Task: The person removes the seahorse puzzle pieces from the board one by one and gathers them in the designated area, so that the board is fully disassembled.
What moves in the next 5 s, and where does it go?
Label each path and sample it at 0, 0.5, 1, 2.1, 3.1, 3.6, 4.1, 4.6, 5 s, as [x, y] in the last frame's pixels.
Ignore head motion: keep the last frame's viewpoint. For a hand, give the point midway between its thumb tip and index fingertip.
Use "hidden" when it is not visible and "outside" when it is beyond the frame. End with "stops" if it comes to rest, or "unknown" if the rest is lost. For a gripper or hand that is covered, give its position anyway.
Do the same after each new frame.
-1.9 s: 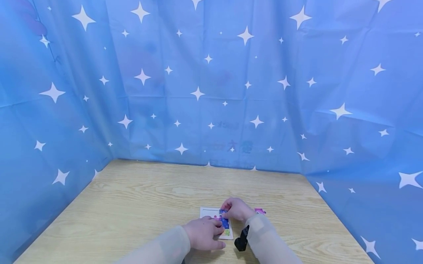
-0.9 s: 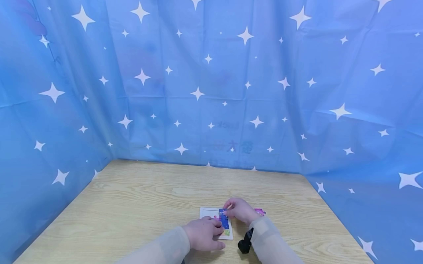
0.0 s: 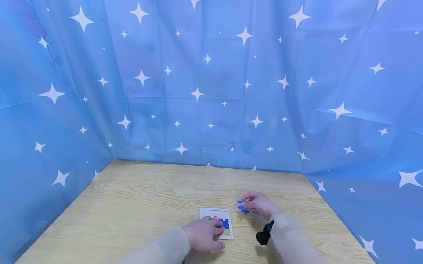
dark blue corner puzzle piece: [241, 206] [263, 206] [274, 213] stops
right hand: [247, 204] [270, 205] [281, 211] [279, 208] [225, 212] [223, 217] [223, 218] [223, 217] [218, 213]

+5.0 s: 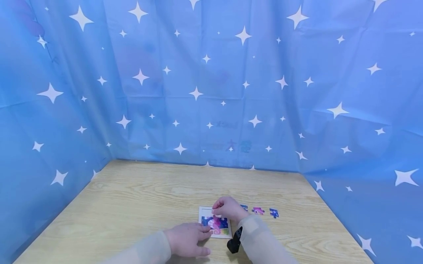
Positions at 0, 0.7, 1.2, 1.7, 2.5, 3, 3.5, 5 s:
blue and white puzzle piece: [206, 221] [205, 221] [205, 221] [205, 221] [205, 220] [205, 220] [205, 220] [217, 212]
right hand: [217, 212] [210, 220] [210, 221] [210, 221] [209, 220] [210, 218] [210, 218] [224, 208]

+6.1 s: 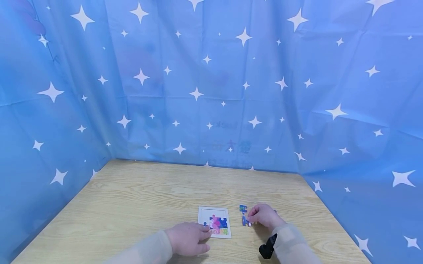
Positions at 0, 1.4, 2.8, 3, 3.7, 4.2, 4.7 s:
right hand: [254, 219] [220, 215] [219, 219] [219, 219] [219, 218] stops

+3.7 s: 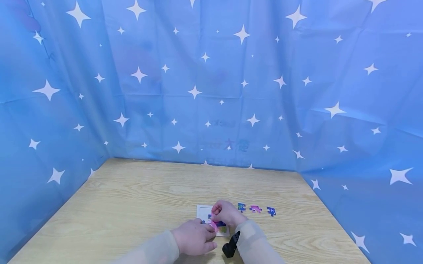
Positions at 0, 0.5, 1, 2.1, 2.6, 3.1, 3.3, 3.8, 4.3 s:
pink puzzle piece: [213, 221] [214, 220] [214, 219] [214, 216] [231, 213] [251, 218] [255, 220] [258, 222] [259, 222]
right hand: [217, 216] [217, 215] [216, 214] [219, 210] [236, 208] [255, 213] [260, 215] [264, 218] [264, 218]

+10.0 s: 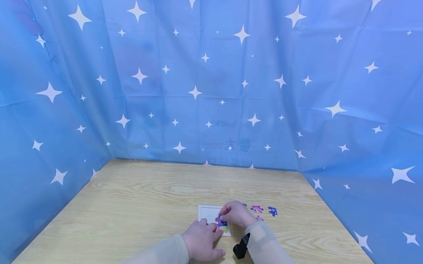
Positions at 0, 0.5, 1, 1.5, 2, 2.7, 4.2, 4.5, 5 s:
blue puzzle piece with pink tab: [221, 220] [222, 220] [222, 220] [222, 220] [222, 220] [227, 215] [276, 223] stops
right hand: [225, 218] [226, 217] [226, 217] [226, 217] [227, 216] [232, 212] [281, 221] stops

